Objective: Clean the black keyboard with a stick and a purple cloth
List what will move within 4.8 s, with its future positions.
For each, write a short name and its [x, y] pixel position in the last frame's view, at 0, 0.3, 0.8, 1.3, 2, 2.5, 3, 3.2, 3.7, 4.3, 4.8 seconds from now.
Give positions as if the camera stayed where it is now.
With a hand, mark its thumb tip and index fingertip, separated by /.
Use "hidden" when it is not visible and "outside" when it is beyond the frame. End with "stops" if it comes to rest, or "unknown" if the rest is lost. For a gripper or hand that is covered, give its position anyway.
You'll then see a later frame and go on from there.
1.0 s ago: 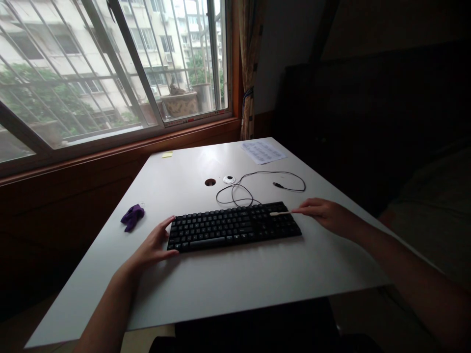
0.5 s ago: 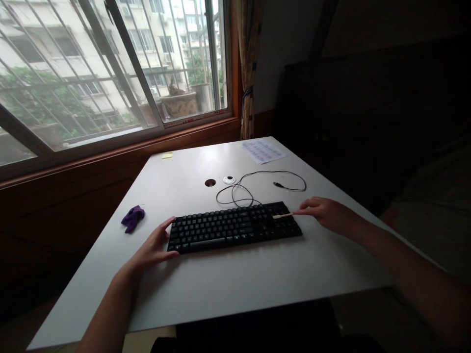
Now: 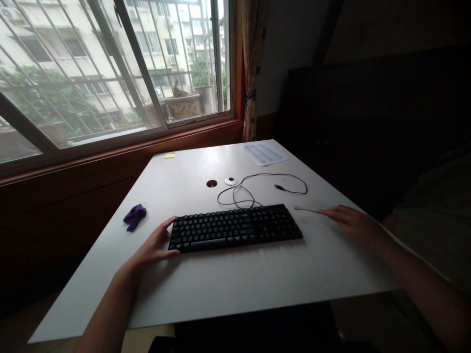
wooden stick brush: [315, 211] [293, 203] [286, 206] [286, 208] [286, 207] [288, 208] stops
purple cloth: [135, 217] [135, 217] [135, 217] [135, 217] [135, 216] [135, 216] [123, 219] [129, 218] [176, 217] [210, 226] [209, 228]
left hand: [177, 249]/[175, 218] [176, 250]/[175, 219] [176, 246]/[175, 219] [170, 233]/[173, 219] [136, 226]/[129, 221] [129, 225]/[128, 223] [110, 212]/[106, 210] [110, 204]/[104, 203] [169, 209]/[170, 206] [193, 215]/[195, 216] [172, 226]/[173, 213]
right hand: [335, 219]/[318, 213] [305, 210]/[295, 203] [297, 211]/[289, 203] stops

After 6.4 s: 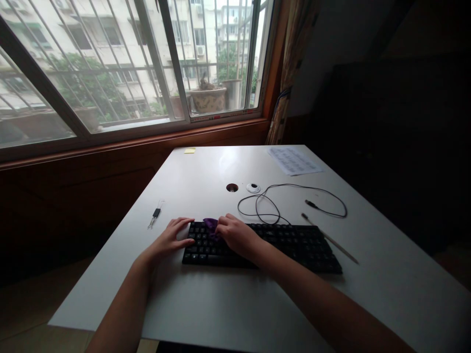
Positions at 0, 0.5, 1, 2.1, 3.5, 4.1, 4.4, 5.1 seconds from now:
purple cloth: [211, 226] [263, 230] [219, 216] [269, 229] [267, 223] [304, 214] [220, 224] [218, 230]
left hand: [193, 240]/[196, 221] [193, 240]/[195, 222] [195, 253]/[196, 219] [195, 260]/[197, 222] stops
right hand: [220, 231]/[217, 235] [274, 231]/[268, 237] [219, 219]/[216, 216] [282, 227]/[271, 230] [280, 230]/[273, 233] [308, 222]/[301, 211] [222, 230]/[217, 226] [225, 240]/[223, 243]

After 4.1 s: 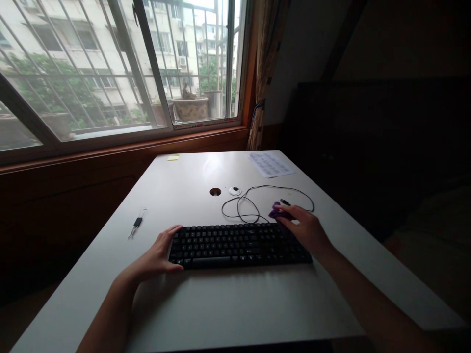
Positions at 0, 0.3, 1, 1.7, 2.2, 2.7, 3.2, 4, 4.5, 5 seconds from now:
purple cloth: [279, 212] [204, 227] [202, 235] [270, 239] [295, 228] [239, 230] [273, 226] [267, 228] [282, 223] [275, 227]
right hand: [281, 218]/[275, 208] [205, 232]/[200, 229] [209, 242]/[207, 246] [284, 236]/[276, 241] [300, 231]/[292, 224] [242, 242]/[238, 240] [280, 233]/[270, 235] [270, 234]/[266, 234] [285, 228]/[279, 230] [278, 232]/[274, 228]

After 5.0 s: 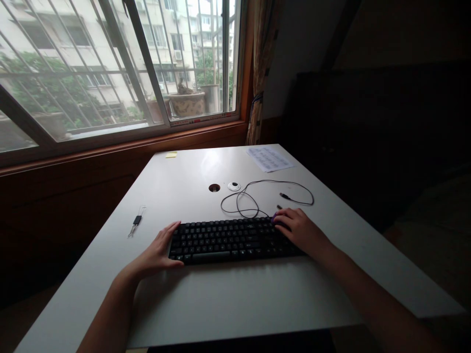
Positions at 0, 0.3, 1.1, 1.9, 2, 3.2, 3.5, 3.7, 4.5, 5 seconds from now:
purple cloth: [274, 221] [276, 218] [280, 219] [279, 218] [279, 218] [276, 223] [280, 238] [287, 240] [267, 212] [255, 215]
right hand: [278, 226]/[273, 222] [281, 228]/[272, 224] [277, 250]/[274, 228] [285, 258]/[275, 233] [284, 257]/[274, 232] [280, 231]/[276, 233] [287, 247]/[282, 250] [294, 241]/[289, 244] [270, 214]/[269, 215] [261, 214]/[259, 209]

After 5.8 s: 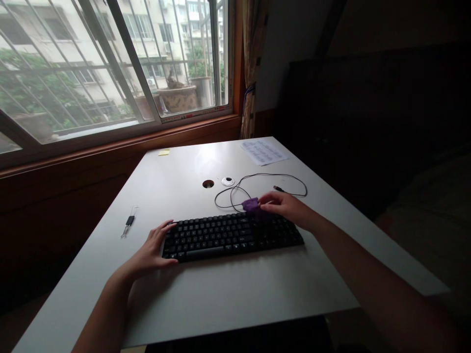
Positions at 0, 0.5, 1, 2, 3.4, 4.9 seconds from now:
wooden stick brush: [292, 218] [292, 218] [301, 203] [252, 204] [253, 207] [252, 204]
purple cloth: [252, 207] [255, 210] [255, 210] [245, 208] [250, 217] [249, 214]
right hand: [263, 204]/[261, 201] [292, 215]/[293, 212] [297, 212]/[302, 210] [249, 208]/[249, 210] [244, 205]/[248, 213] [242, 207]/[249, 218]

